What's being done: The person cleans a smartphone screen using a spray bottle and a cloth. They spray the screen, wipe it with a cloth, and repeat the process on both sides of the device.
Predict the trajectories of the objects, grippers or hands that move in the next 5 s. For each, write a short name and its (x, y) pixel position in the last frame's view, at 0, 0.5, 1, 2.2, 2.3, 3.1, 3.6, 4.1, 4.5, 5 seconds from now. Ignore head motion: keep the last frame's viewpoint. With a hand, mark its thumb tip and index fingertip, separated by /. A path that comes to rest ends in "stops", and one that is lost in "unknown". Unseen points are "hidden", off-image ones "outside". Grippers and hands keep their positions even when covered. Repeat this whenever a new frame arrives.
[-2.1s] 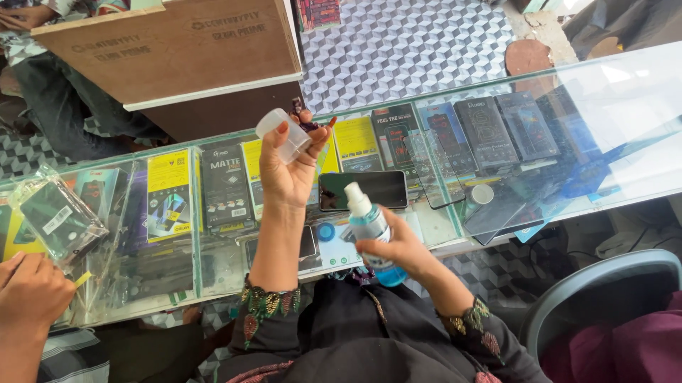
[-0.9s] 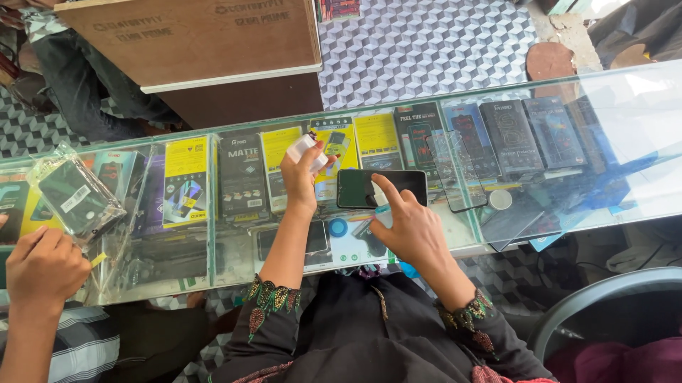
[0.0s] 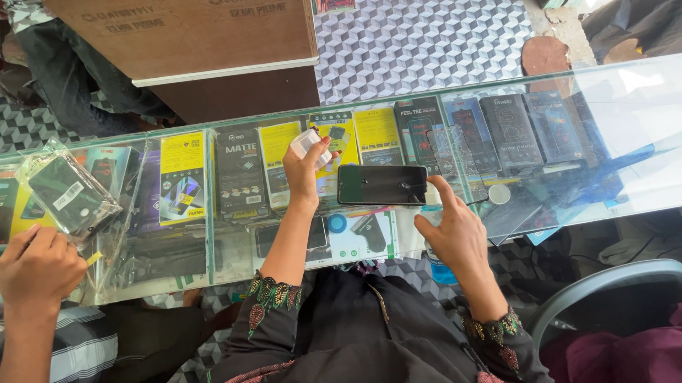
blue spray bottle: (436, 234) (443, 239) (385, 238) (365, 230) (365, 228) (514, 116) (514, 122) stops
clear plastic bottle cap: (310, 147) (311, 147) (340, 156) (359, 174) (359, 173) (549, 90) stops
purple patterned cloth: (319, 134) (318, 132) (360, 144) hidden hidden (356, 148) (354, 160) (366, 159) (367, 161) (383, 147)
left hand: (324, 140)/(317, 135) (324, 141)/(317, 135) (320, 145)/(355, 148) (352, 173)/(379, 166) (352, 171)/(379, 165) (328, 148)/(359, 146) (333, 147)/(361, 140) (354, 167)/(363, 158) (357, 164)/(360, 144) (341, 156)/(344, 152)
right hand: (416, 219)/(431, 174) (425, 212)/(445, 169) (361, 230)/(396, 159) (346, 203)/(368, 149) (347, 202)/(369, 151) (501, 110)/(579, 81) (498, 123)/(585, 95) (376, 168)/(378, 162) (373, 173)/(379, 167) (422, 154)/(422, 154)

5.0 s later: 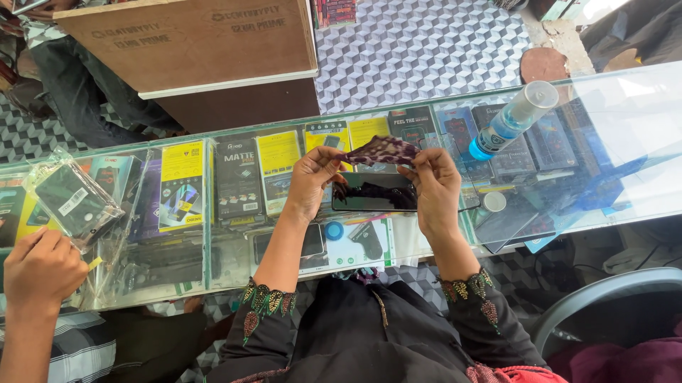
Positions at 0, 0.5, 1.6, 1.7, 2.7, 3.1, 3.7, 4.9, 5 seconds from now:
purple patterned cloth: (380, 152) (385, 174) (367, 174) (369, 174) (376, 182) (371, 169) (388, 170) (354, 187) (354, 187)
left hand: (339, 160)/(342, 157) (359, 182)/(362, 171) (359, 181)/(361, 158) (361, 185)/(365, 159) (363, 193)/(376, 185) (363, 185)/(373, 172) (355, 179)/(370, 179) (343, 218)/(338, 158) (344, 218)/(337, 157)
right hand: (419, 158)/(419, 158) (377, 182)/(387, 157) (375, 182)/(376, 167) (377, 182)/(381, 164) (391, 165)/(389, 158) (378, 189)/(367, 175) (401, 172)/(398, 166) (369, 192)/(355, 189) (370, 190)/(356, 186)

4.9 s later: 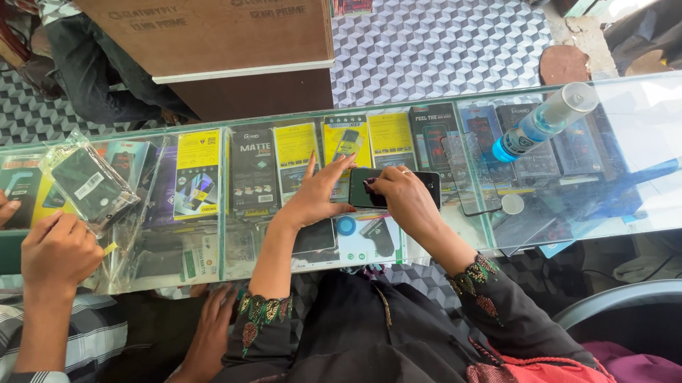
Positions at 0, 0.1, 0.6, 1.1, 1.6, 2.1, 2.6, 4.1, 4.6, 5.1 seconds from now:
purple patterned cloth: (370, 185) (370, 185) (373, 190) (378, 188) (353, 179) (353, 179) (413, 195) (404, 161) (378, 172) (364, 178)
left hand: (357, 215)/(355, 154) (358, 216)/(354, 153) (358, 214)/(351, 149) (358, 215)/(351, 150) (357, 215)/(353, 151) (357, 216)/(351, 151) (360, 215)/(350, 150) (378, 222)/(348, 159) (375, 219)/(350, 169) (374, 218)/(348, 167)
right hand: (385, 191)/(371, 186) (386, 189)/(372, 184) (387, 198)/(372, 189) (392, 197)/(378, 185) (366, 190)/(351, 176) (365, 192)/(351, 177) (428, 209)/(417, 195) (412, 170)/(408, 162) (388, 182)/(377, 169) (374, 195)/(361, 180)

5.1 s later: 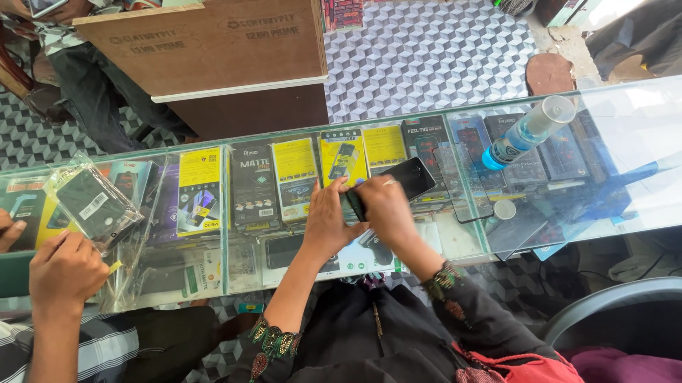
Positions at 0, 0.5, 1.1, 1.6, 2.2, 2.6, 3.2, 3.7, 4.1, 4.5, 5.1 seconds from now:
purple patterned cloth: (360, 188) (347, 194) (419, 161) (421, 166) (411, 156) (406, 159) (421, 159) (437, 186) (419, 158) (396, 168) (347, 195)
right hand: (370, 204)/(357, 190) (360, 215)/(350, 200) (426, 165)/(421, 161) (429, 169)/(423, 166) (420, 155)/(410, 153) (416, 156)/(407, 156) (430, 161)/(423, 157) (449, 193)/(439, 186) (429, 161)/(420, 157) (409, 179)/(397, 169) (358, 214)/(348, 198)

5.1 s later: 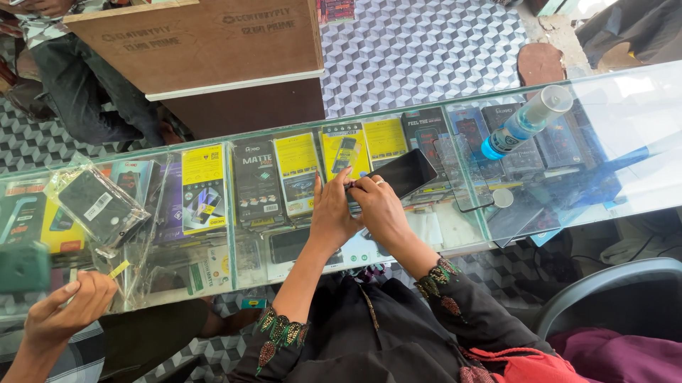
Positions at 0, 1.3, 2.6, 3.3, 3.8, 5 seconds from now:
purple patterned cloth: (350, 188) (351, 188) (423, 175) (391, 196) (429, 173) (395, 163)
right hand: (360, 206)/(351, 190) (365, 201)/(351, 186) (433, 192)/(422, 176) (398, 217)/(391, 199) (429, 190)/(426, 174) (408, 179)/(394, 163)

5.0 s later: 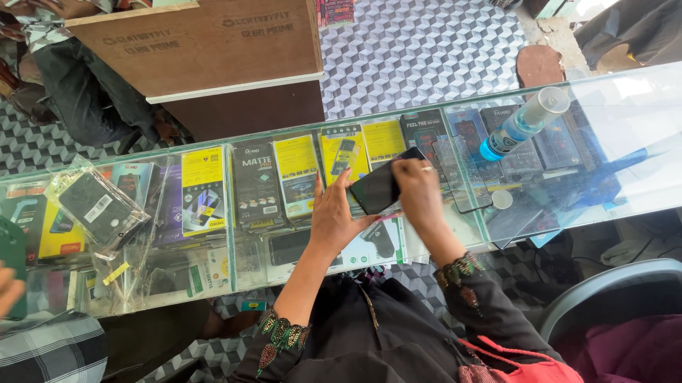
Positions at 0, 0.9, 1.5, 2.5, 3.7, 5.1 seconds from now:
purple patterned cloth: (394, 164) (354, 195) (418, 160) (395, 198) (356, 141) (402, 130)
black smartphone: (391, 182) (392, 180) (391, 181) (357, 178) (369, 194) (373, 185)
left hand: (379, 220)/(348, 170) (376, 217)/(347, 168) (379, 219)/(352, 171) (321, 146)/(350, 127) (350, 154)/(374, 136) (341, 146)/(371, 127)
right hand: (407, 180)/(394, 164) (370, 216)/(358, 196) (426, 164)/(422, 159) (397, 202)/(395, 199) (366, 144)/(383, 137) (407, 138)/(421, 132)

